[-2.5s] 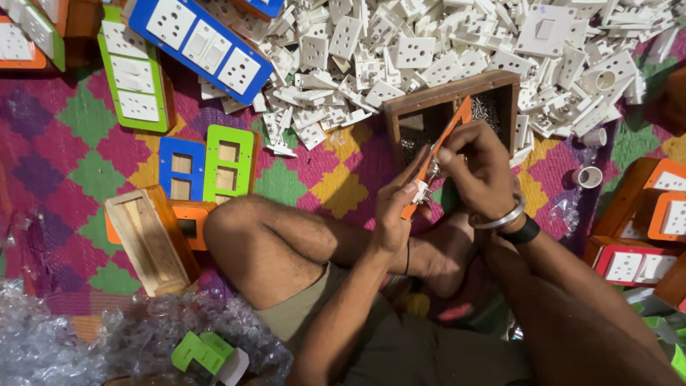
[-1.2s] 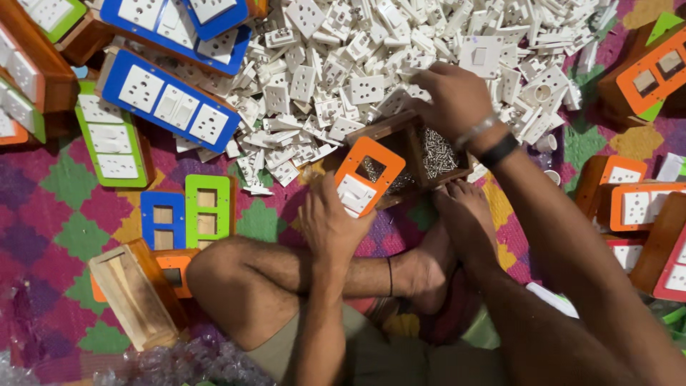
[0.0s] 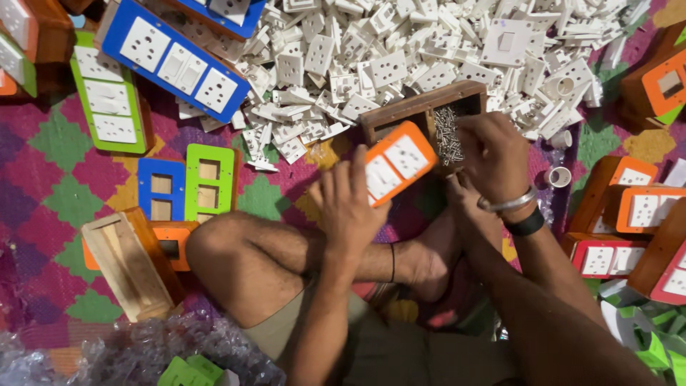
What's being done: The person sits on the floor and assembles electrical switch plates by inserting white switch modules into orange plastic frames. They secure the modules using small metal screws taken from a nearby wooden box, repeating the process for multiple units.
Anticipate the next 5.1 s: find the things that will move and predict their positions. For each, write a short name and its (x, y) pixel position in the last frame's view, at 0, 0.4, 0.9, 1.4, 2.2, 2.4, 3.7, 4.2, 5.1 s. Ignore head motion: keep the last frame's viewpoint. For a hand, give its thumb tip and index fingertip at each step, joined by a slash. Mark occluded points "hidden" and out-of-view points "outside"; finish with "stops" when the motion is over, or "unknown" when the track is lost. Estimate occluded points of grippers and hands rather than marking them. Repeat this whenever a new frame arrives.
orange switch plate with modules: (390, 167) (381, 164) (389, 167) (395, 168) (397, 164) (379, 158) (416, 180) (417, 177) (342, 169)
white socket module: (406, 157) (393, 151) (403, 155) (406, 156) (408, 152) (391, 145) (427, 173) (433, 168) (346, 135)
left hand: (385, 192)/(359, 147) (386, 184)/(350, 144) (387, 194)/(361, 147) (388, 194)/(366, 147) (393, 192)/(365, 148) (381, 184)/(345, 142) (405, 203)/(389, 158) (408, 201)/(392, 159) (348, 184)/(328, 136)
right hand: (456, 140)/(453, 126) (444, 138)/(444, 135) (464, 151)/(464, 136) (431, 175)/(426, 168) (428, 165)/(450, 150) (451, 138)/(456, 131) (431, 167)/(429, 156) (430, 157)/(449, 133) (408, 167)/(408, 158)

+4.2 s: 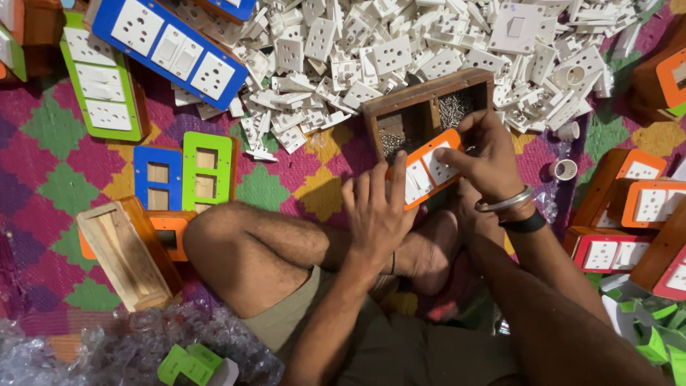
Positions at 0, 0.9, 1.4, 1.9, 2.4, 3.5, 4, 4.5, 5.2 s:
orange switch plate with modules: (424, 172) (349, 164) (356, 163) (386, 173) (392, 172) (390, 173) (391, 175) (392, 182) (377, 170)
white socket module: (441, 163) (353, 129) (358, 127) (395, 140) (401, 140) (398, 139) (399, 142) (403, 149) (384, 135)
left hand: (415, 196)/(400, 154) (355, 179)/(335, 129) (343, 171)/(362, 139) (367, 182)/(393, 165) (377, 182)/(397, 160) (368, 177)/(399, 165) (369, 180)/(401, 168) (369, 185)/(408, 177) (353, 174)/(388, 154)
right hand: (438, 152)/(458, 127) (415, 161)/(415, 152) (398, 163)/(398, 158) (415, 151)/(418, 147) (425, 140)/(421, 141) (416, 146)/(418, 138) (416, 152)/(420, 142) (411, 164)/(428, 145) (419, 175)/(416, 141)

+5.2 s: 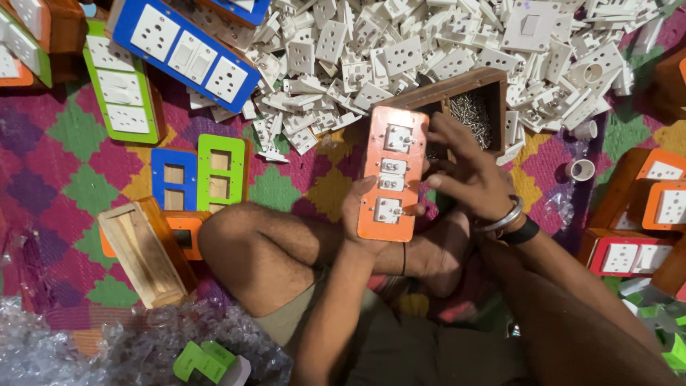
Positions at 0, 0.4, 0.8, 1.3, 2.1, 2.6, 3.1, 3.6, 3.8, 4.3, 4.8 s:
orange switch plate with modules: (392, 174) (361, 165) (371, 167) (389, 170) (394, 173) (413, 185) (413, 184) (420, 190) stops
white socket module: (399, 138) (363, 129) (373, 132) (395, 137) (403, 140) (426, 161) (427, 160) (435, 162) (440, 167) stops
left hand: (368, 178)/(403, 158) (338, 172)/(364, 142) (352, 172)/(379, 142) (377, 181)/(376, 134) (391, 185)/(384, 135) (417, 200)/(414, 152) (416, 197)/(412, 151) (424, 204)/(423, 157) (426, 207)/(423, 160) stops
right hand: (435, 179)/(431, 144) (423, 165)/(425, 154) (416, 170)/(413, 162) (413, 174)/(406, 153) (432, 158)/(434, 151) (440, 156)/(434, 151) (435, 155)/(439, 149) (443, 149)/(448, 143) (445, 152)/(455, 146) (446, 158)/(457, 152) (448, 156)/(461, 151)

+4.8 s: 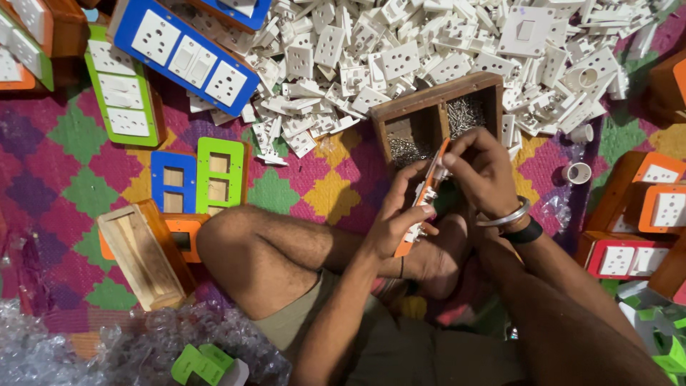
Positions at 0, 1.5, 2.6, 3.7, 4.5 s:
orange switch plate with modules: (422, 196) (154, 244) (92, 14) hidden hidden
pale wooden back box: (145, 255) (184, 227) (136, 12) hidden hidden
orange three-slot frame: (180, 238) (180, 238) (180, 238) (153, 194) (341, 167)
orange-sided wooden back box: (182, 241) hidden hidden (173, 167) (367, 148)
white socket module: (439, 172) (159, 218) hidden hidden hidden
left hand: (428, 210)/(426, 163) (205, 228)/(129, 235) (154, 21)/outside (196, 202)/(151, 177) (346, 205)/(322, 162)
right hand: (445, 159)/(458, 155) (437, 169)/(433, 165) (435, 181)/(427, 173) (443, 187)/(440, 179) (428, 194)/(425, 132)

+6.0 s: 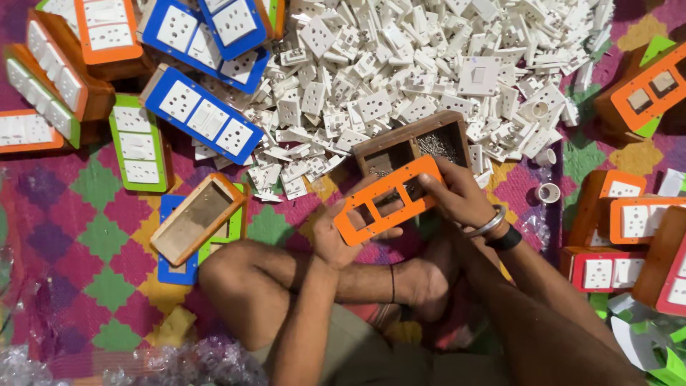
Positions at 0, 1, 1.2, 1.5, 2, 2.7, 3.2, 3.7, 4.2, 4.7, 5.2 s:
orange three-slot frame: (388, 200) (399, 186) (409, 189) (413, 187) (372, 174) (382, 177) (389, 173) (394, 173) (363, 166) (383, 174) (403, 179)
white socket module: hidden (398, 207) (387, 220) (382, 213) (352, 199) (363, 198) (372, 196) (376, 198) (347, 194) (366, 198) (381, 203)
left hand: (336, 199)/(375, 177) (360, 178)/(390, 168) (363, 188)/(397, 174) (361, 186)/(394, 172) (332, 185)/(354, 162) (344, 185)/(364, 161) (354, 182)/(371, 159) (365, 188)/(377, 163) (327, 185)/(340, 159) (350, 186)/(366, 164) (366, 188)/(388, 170)
right hand: (421, 178)/(418, 175) (409, 204)/(395, 192) (394, 218)/(377, 207) (391, 213)/(375, 198) (456, 156)/(457, 146) (455, 158)/(453, 151) (393, 213)/(386, 206) (388, 209)/(399, 206) (433, 171)/(427, 157) (443, 169)/(441, 158) (386, 204)/(388, 197)

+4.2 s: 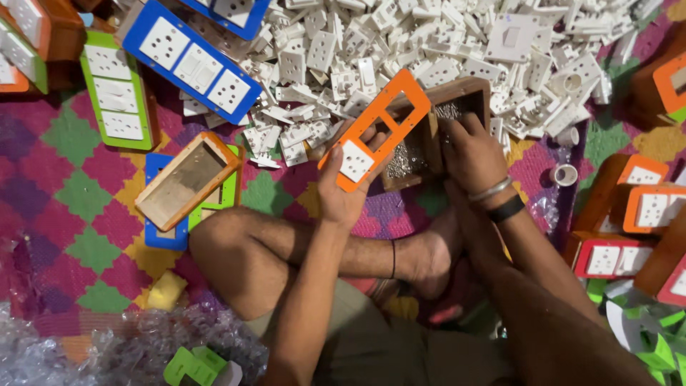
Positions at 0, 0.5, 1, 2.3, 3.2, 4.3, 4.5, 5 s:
orange three-slot frame: (377, 131) (398, 141) (421, 147) (417, 149) (446, 149) (365, 91) (376, 95) (393, 102)
white socket module: (355, 161) (375, 166) (391, 172) (385, 169) (414, 172) (349, 132) (359, 134) (376, 141)
left hand: (335, 149)/(350, 122) (359, 152)/(377, 129) (377, 156)/(401, 137) (368, 159)/(378, 129) (399, 189)/(415, 177) (340, 146)/(339, 129) (351, 148)/(352, 133) (369, 155)/(367, 140)
right hand: (447, 140)/(443, 124) (460, 138)/(459, 126) (397, 174)/(400, 166) (471, 135)/(464, 129) (506, 126)/(494, 113) (400, 170)/(404, 164) (399, 168)/(398, 162) (406, 151)/(401, 147)

